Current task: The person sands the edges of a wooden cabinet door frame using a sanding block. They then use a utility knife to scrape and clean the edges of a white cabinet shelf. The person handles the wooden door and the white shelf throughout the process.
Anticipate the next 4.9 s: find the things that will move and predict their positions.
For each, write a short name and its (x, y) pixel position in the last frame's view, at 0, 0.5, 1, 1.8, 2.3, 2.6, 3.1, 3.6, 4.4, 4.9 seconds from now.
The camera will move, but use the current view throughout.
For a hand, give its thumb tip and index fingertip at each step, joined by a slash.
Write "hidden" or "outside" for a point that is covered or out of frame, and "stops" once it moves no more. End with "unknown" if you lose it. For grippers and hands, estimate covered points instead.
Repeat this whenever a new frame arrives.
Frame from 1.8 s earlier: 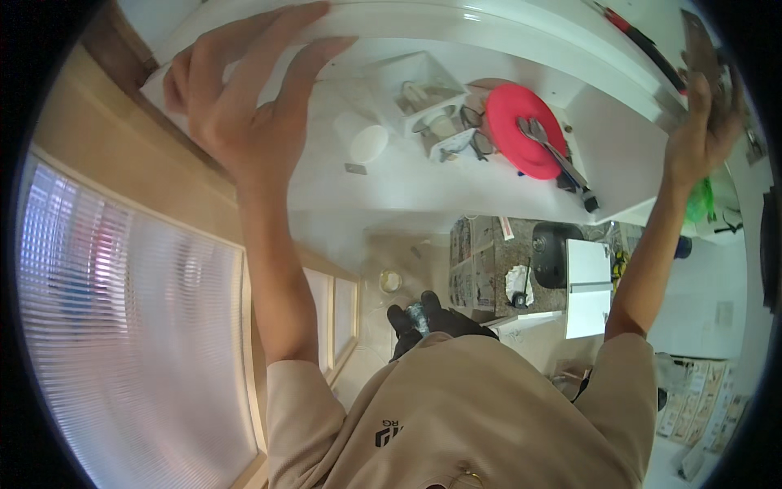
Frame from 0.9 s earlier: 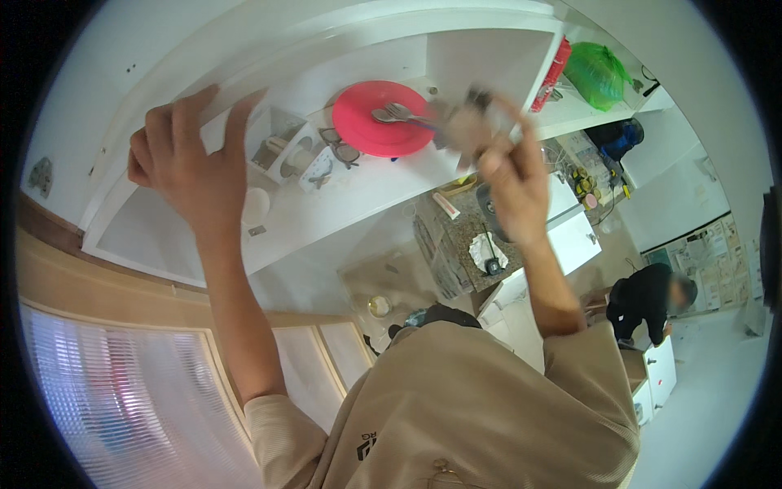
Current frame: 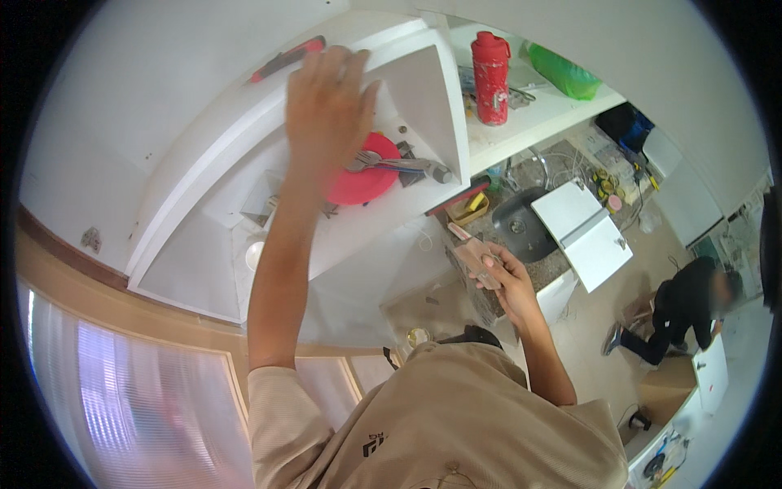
small wooden hand plane: (479, 263) (502, 262) (500, 251) (420, 265) (367, 286) (353, 269) (330, 271) (330, 265) (334, 258) (349, 233)
left hand: (373, 85)/(367, 54) (404, 82)/(399, 49) (173, 240)/(158, 233) (152, 290)/(133, 273) (151, 289)/(130, 276) (158, 290)/(135, 274) (171, 281)/(147, 259) (173, 267)/(154, 248) (168, 251)/(151, 245) (182, 239)/(166, 231)
right hand: (487, 259)/(480, 245) (512, 253)/(505, 245) (506, 242)/(498, 234) (420, 261)/(416, 244) (374, 275)/(362, 262) (357, 254)/(349, 244) (338, 255)/(327, 257) (368, 293)/(318, 253) (353, 294)/(319, 243) (363, 278)/(344, 208)

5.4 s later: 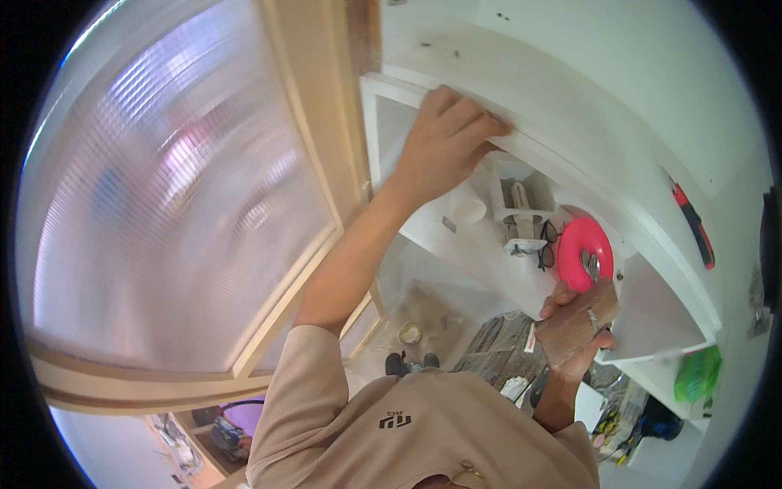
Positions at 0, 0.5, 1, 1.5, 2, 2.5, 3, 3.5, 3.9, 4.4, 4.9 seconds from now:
small wooden hand plane: (578, 324) (569, 153) (442, 98) (431, 86) (391, 76) (455, 99) (406, 82) (440, 83) (433, 89) (408, 52) (423, 91)
left hand: (487, 145)/(507, 131) (401, 119)/(398, 83) (388, 163)/(387, 114) (394, 161)/(394, 118) (394, 157)/(392, 119) (395, 156)/(391, 118) (392, 164)/(393, 121) (385, 167)/(384, 116) (392, 157)/(391, 121) (389, 154)/(387, 117) (389, 168)/(390, 119)
right hand: (611, 351)/(572, 288) (562, 169)/(586, 112) (447, 112)/(438, 74) (432, 104)/(418, 65) (396, 90)/(382, 57) (462, 115)/(440, 76) (416, 98)/(396, 65) (441, 99)/(424, 64) (441, 106)/(420, 73) (405, 75)/(398, 41) (430, 110)/(410, 72)

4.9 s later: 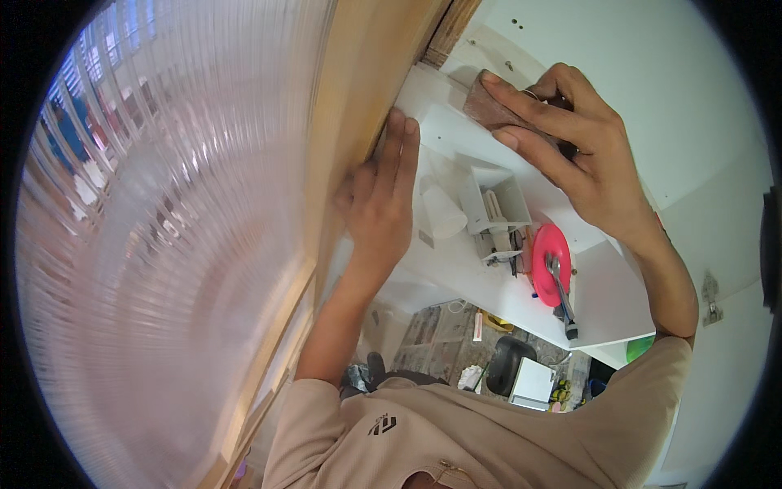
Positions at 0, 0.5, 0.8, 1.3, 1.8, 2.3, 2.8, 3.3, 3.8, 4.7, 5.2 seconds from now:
small wooden hand plane: (507, 112) (498, 66) (529, 122) (491, 98) (547, 93) (563, 155) (503, 112) (606, 131) (636, 188) (565, 161) (471, 87)
left hand: (382, 182)/(405, 124) (382, 180)/(406, 121) (378, 175)/(402, 120) (388, 174)/(408, 126) (372, 174)/(393, 120) (377, 175)/(394, 124) (380, 174)/(397, 127) (371, 179)/(390, 122) (467, 153)/(507, 128) (400, 158)/(409, 121) (385, 181)/(404, 138)
right hand: (512, 139)/(493, 82) (500, 63)/(476, 28) (532, 142)/(515, 90) (493, 117)/(472, 66) (545, 106)/(523, 63) (570, 181)/(560, 125) (508, 138)/(492, 82) (628, 136)/(607, 93) (643, 209)/(636, 160) (569, 192)/(560, 133) (487, 110)/(465, 59)

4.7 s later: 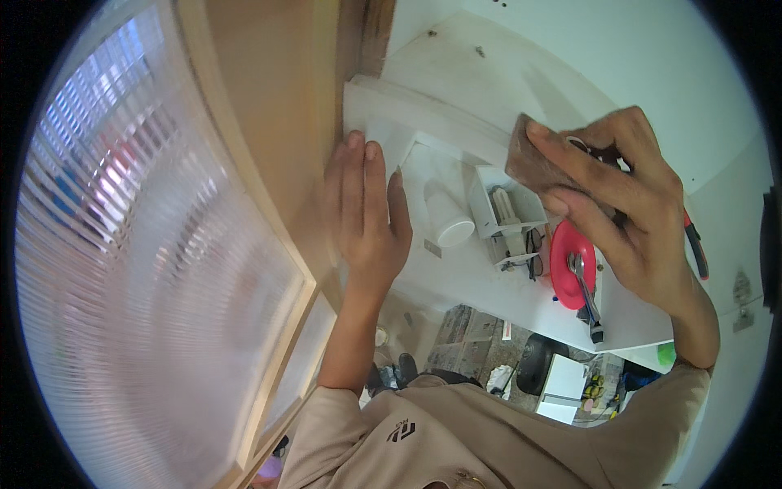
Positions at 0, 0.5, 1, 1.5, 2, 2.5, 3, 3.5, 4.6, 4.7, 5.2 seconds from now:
small wooden hand plane: (556, 169) (420, 97) (435, 101) (489, 125) (419, 94) (403, 85) (435, 104) (715, 227) (562, 396) (564, 396) (599, 391)
left hand: (378, 180)/(375, 142) (377, 199)/(386, 153) (383, 198)/(391, 156) (382, 194)/(390, 154) (372, 192)/(380, 151) (372, 191)/(380, 151) (370, 195)/(381, 153) (363, 191)/(370, 147) (669, 325)/(688, 311) (671, 326)/(690, 314) (676, 333)/(698, 324)
right hand: (564, 207)/(545, 134) (444, 122)/(407, 64) (448, 133)/(416, 72) (492, 159)/(470, 92) (429, 128)/(397, 70) (402, 102)/(383, 57) (423, 124)/(399, 70) (739, 260)/(724, 166) (576, 400)/(568, 382) (578, 400)/(569, 382) (588, 411)/(602, 380)

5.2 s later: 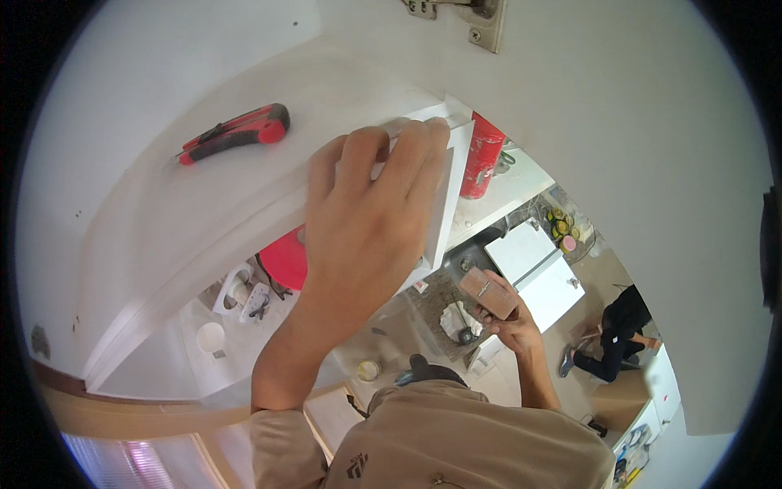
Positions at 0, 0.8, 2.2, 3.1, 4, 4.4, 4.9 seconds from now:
small wooden hand plane: (489, 293) (524, 267) (497, 234) (359, 209) (363, 173) (364, 167) (349, 153)
white cabinet door: (660, 171) (733, 200) (185, 97) outside stops
left hand: (427, 186)/(438, 132) (640, 259)/(699, 322) (127, 262)/(70, 298) (348, 236)/(299, 204) (355, 201)/(299, 183) (304, 211)/(285, 177) (291, 193)/(264, 157)
right hand: (491, 329)/(486, 275) (534, 274)/(536, 243) (514, 229)/(509, 218) (420, 199)/(403, 180) (435, 185)/(425, 140) (429, 157)/(425, 103) (411, 119)/(462, 49)

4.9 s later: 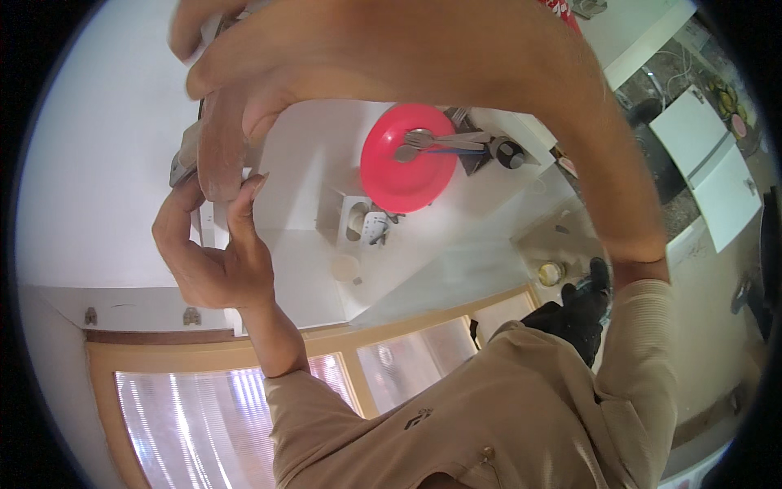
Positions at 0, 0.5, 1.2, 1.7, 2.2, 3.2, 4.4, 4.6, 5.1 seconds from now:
small wooden hand plane: (220, 134) (192, 135) (223, 123) (245, 78) (221, 181) (275, 33) (251, 111) (254, 91) outside
left hand: (244, 169)/(189, 177) (217, 171)/(179, 177) (237, 158)/(186, 154) (267, 119)/(200, 105) (249, 197)/(196, 198) (297, 78)/(229, 54) (269, 157)/(217, 147) (280, 140)/(228, 119) (327, 37)/outside
right hand: (209, 79)/(133, 42) (138, 109)/(98, 98) (180, 106)/(138, 101) (267, 50)/(208, 52) (276, 141)/(264, 129) outside (324, 70)/(241, 51) (291, 39)/(246, 16) outside

